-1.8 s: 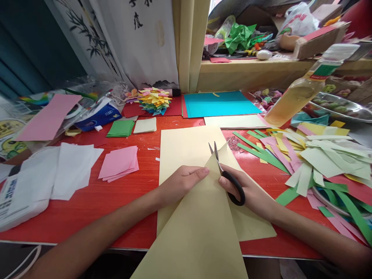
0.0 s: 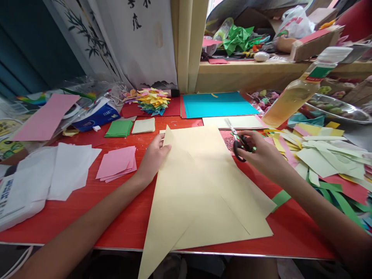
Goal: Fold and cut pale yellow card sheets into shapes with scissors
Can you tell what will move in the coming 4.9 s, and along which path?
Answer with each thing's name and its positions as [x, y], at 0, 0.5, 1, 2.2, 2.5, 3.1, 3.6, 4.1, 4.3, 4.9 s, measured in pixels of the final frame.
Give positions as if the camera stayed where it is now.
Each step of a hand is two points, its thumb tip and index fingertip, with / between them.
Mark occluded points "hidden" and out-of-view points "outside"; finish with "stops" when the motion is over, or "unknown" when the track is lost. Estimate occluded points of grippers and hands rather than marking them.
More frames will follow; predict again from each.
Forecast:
creased pale yellow card sheet: [171, 201] [162, 198] [164, 203] [189, 186] [194, 191] [217, 181] [216, 180] [219, 199] stops
pale yellow card offcut strip: [238, 190] [238, 190] [216, 182] [230, 190] stops
left hand: [175, 146]/[175, 137] [166, 143]/[169, 135] [172, 143]/[175, 145] [185, 155]/[189, 139] [185, 158]/[189, 139] [188, 164]/[192, 145] [187, 164]/[195, 148] [188, 166]/[196, 156] [193, 173]/[197, 158] [191, 172]/[198, 161]
right hand: [233, 148]/[236, 137] [235, 150]/[233, 140] [206, 176]/[198, 153] [206, 157]/[214, 165] [206, 158]/[212, 166] [213, 144]/[207, 147] [217, 140]/[214, 149] [219, 137]/[211, 147] stops

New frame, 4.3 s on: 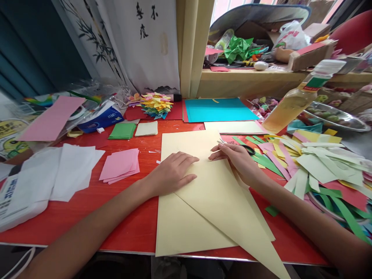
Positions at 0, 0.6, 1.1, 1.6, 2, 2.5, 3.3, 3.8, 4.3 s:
creased pale yellow card sheet: [221, 203] [220, 203] [219, 200] [208, 181] [207, 178] [203, 194] [209, 172] [208, 172] [202, 157]
left hand: [195, 176]/[199, 162] [194, 175]/[200, 165] [183, 162]/[192, 161] [177, 162]/[174, 167] [175, 177]/[184, 167] [166, 190]/[183, 186] [181, 151]/[179, 154] [181, 151]/[182, 145] [175, 143]/[173, 134]
right hand: [220, 142]/[213, 151] [219, 143]/[212, 153] [214, 162]/[207, 155] [226, 147]/[221, 145] [222, 147]/[217, 136] [201, 185]/[189, 162] [222, 159]/[217, 159] [221, 166]/[224, 171] [224, 140]/[226, 133]

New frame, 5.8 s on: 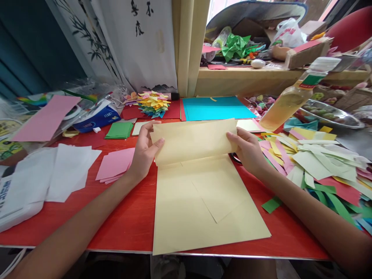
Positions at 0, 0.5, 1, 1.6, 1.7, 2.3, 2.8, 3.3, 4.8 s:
left hand: [165, 140]/[159, 124] [167, 140]/[163, 121] [167, 140]/[164, 122] [167, 140]/[165, 127] stops
right hand: [229, 134]/[222, 131] [230, 134]/[226, 130] [230, 135]/[226, 131] [229, 135]/[227, 132] [229, 135]/[228, 131] [231, 132]/[227, 133] [234, 130]/[230, 131] [238, 128]/[235, 137] [238, 128]/[235, 136]

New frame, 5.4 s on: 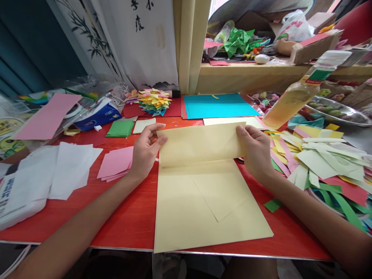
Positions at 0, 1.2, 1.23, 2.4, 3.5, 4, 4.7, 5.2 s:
creased pale yellow card sheet: [201, 144] [201, 145] [201, 145] [198, 161] [201, 161] [201, 159] [197, 162] [196, 161]
left hand: [167, 137]/[165, 126] [161, 131]/[164, 128] [161, 131]/[164, 127] [168, 151]/[174, 151] [197, 172]/[196, 150] [196, 173]/[195, 150] [202, 200]/[198, 164] [200, 209]/[202, 179]
right hand: [240, 126]/[237, 134] [241, 127]/[239, 136] [242, 127]/[239, 135] [221, 143]/[222, 148] [223, 143]/[222, 148] [181, 206]/[178, 167] [212, 209]/[201, 170] [224, 209]/[212, 172]

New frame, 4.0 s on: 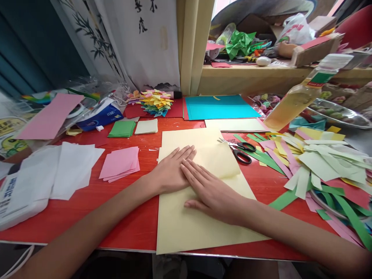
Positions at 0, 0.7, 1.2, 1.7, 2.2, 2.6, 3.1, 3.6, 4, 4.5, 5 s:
creased pale yellow card sheet: [203, 160] [200, 163] [198, 162] [198, 163] [197, 162] [200, 154] [203, 153] [203, 152] [204, 152] stops
left hand: [198, 174]/[197, 151] [205, 201]/[201, 165] [203, 210]/[205, 180] [168, 202]/[158, 179] [172, 157]/[166, 153] [170, 142]/[169, 137] [168, 141]/[167, 133] [167, 141]/[167, 132] [168, 141]/[167, 133] [169, 141]/[171, 132] [168, 141]/[170, 131]
right hand: [184, 207]/[181, 168] [215, 210]/[204, 172] [226, 210]/[215, 173] [247, 194]/[232, 177] [224, 150]/[221, 145] [237, 143]/[231, 149] [240, 141]/[235, 144] [241, 141]/[237, 146] [241, 140]/[238, 146] [243, 141]/[244, 152] [250, 136]/[246, 127]

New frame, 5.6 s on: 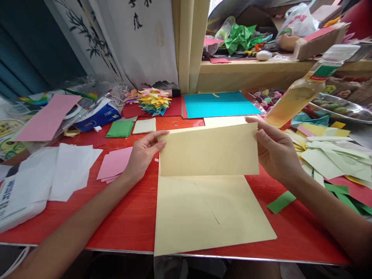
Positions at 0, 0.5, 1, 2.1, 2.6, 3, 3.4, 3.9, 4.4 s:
creased pale yellow card sheet: [208, 152] [206, 152] [205, 151] [206, 170] [197, 212] [196, 188] [205, 191] [223, 201] [222, 202]
left hand: [166, 142]/[168, 132] [166, 142]/[169, 132] [166, 141]/[168, 131] [178, 154]/[181, 152] [196, 175]/[193, 178] [187, 156]/[183, 156] [191, 162]/[188, 146] [191, 160]/[190, 142] [189, 161]/[191, 148]
right hand: [255, 131]/[248, 120] [254, 130]/[246, 125] [250, 133]/[244, 131] [242, 138]/[238, 140] [221, 159]/[218, 163] [230, 146]/[225, 149] [230, 146]/[227, 152] [226, 149]/[222, 143] [230, 145]/[220, 137]

